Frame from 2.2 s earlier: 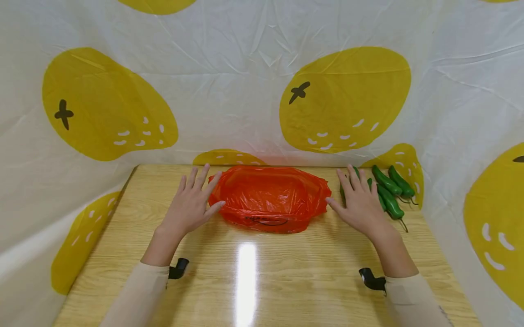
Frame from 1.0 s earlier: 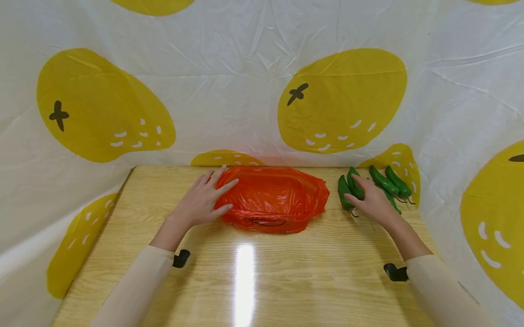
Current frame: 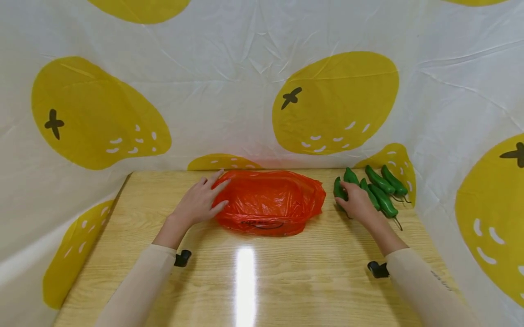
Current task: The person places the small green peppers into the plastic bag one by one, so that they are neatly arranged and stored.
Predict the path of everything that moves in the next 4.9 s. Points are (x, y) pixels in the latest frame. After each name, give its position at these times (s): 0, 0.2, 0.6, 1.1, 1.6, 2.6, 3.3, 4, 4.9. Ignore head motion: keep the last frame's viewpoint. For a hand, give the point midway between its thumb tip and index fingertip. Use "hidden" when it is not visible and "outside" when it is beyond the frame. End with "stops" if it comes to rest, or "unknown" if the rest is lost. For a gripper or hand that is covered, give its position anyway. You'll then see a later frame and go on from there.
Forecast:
small green pepper: (340, 192) (337, 193) (334, 195) (332, 196) (333, 196) (344, 190) (338, 178) (310, 176) (274, 188)
right hand: (344, 190) (342, 194) (339, 198) (338, 198) (339, 197) (351, 189) (345, 175) (315, 174) (279, 188)

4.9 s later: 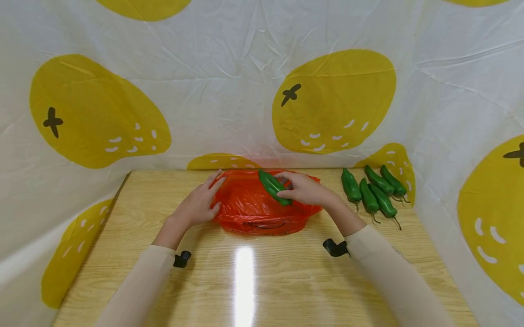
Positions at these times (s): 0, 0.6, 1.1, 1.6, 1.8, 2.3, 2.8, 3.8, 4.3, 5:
small green pepper: (274, 187) (263, 193) (254, 192) (247, 192) stops
right hand: (280, 187) (270, 191) (260, 196) (252, 196) (252, 196) (251, 197) (252, 197) (275, 191) (313, 187) (361, 179)

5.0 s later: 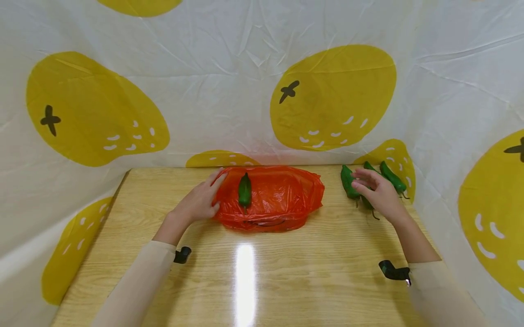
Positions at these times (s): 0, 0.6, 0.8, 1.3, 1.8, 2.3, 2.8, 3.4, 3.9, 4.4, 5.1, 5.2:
small green pepper: (349, 183) (349, 183) (349, 183) (348, 183) (345, 185) (342, 186) (343, 184) (343, 175) (327, 173) (304, 182) (274, 190) (273, 191)
right hand: (360, 177) (357, 172) (356, 171) (357, 174) (353, 177) (350, 182) (351, 180) (350, 171) (334, 169) (310, 179) (279, 190) (277, 190)

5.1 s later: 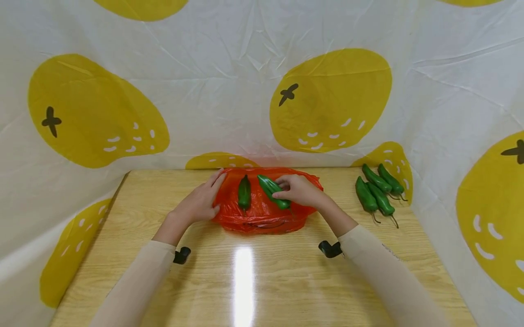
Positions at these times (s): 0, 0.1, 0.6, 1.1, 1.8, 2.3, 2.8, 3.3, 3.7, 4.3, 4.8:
small green pepper: (273, 192) (272, 192) (268, 191) (259, 190) stops
right hand: (278, 191) (276, 192) (273, 192) (267, 191) (261, 192) (261, 194) (264, 191) (268, 186) (280, 182) (333, 171) (370, 177)

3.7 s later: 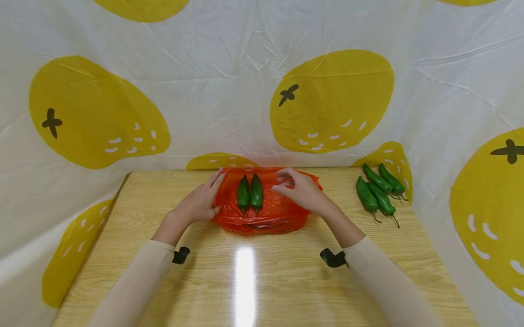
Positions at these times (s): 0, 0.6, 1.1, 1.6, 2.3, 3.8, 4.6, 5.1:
small green pepper: (366, 195) (366, 195) (366, 195) (366, 195) (362, 195) (355, 200) (349, 195) (341, 185)
right hand: (280, 183) (333, 172) (370, 178) (374, 187) (370, 192) (362, 200) (355, 196) (349, 186)

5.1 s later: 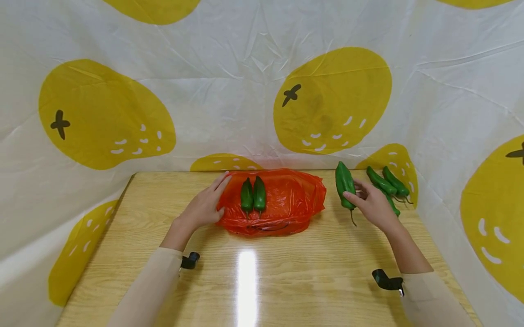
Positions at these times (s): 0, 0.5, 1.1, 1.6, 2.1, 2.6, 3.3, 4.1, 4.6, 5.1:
small green pepper: (346, 185) (323, 181) (294, 186) (284, 190) (277, 190) (274, 191) stops
right hand: (353, 186) (330, 183) (299, 188) (289, 194) (284, 196) (280, 193) (277, 198) (279, 194) (280, 186) (295, 184)

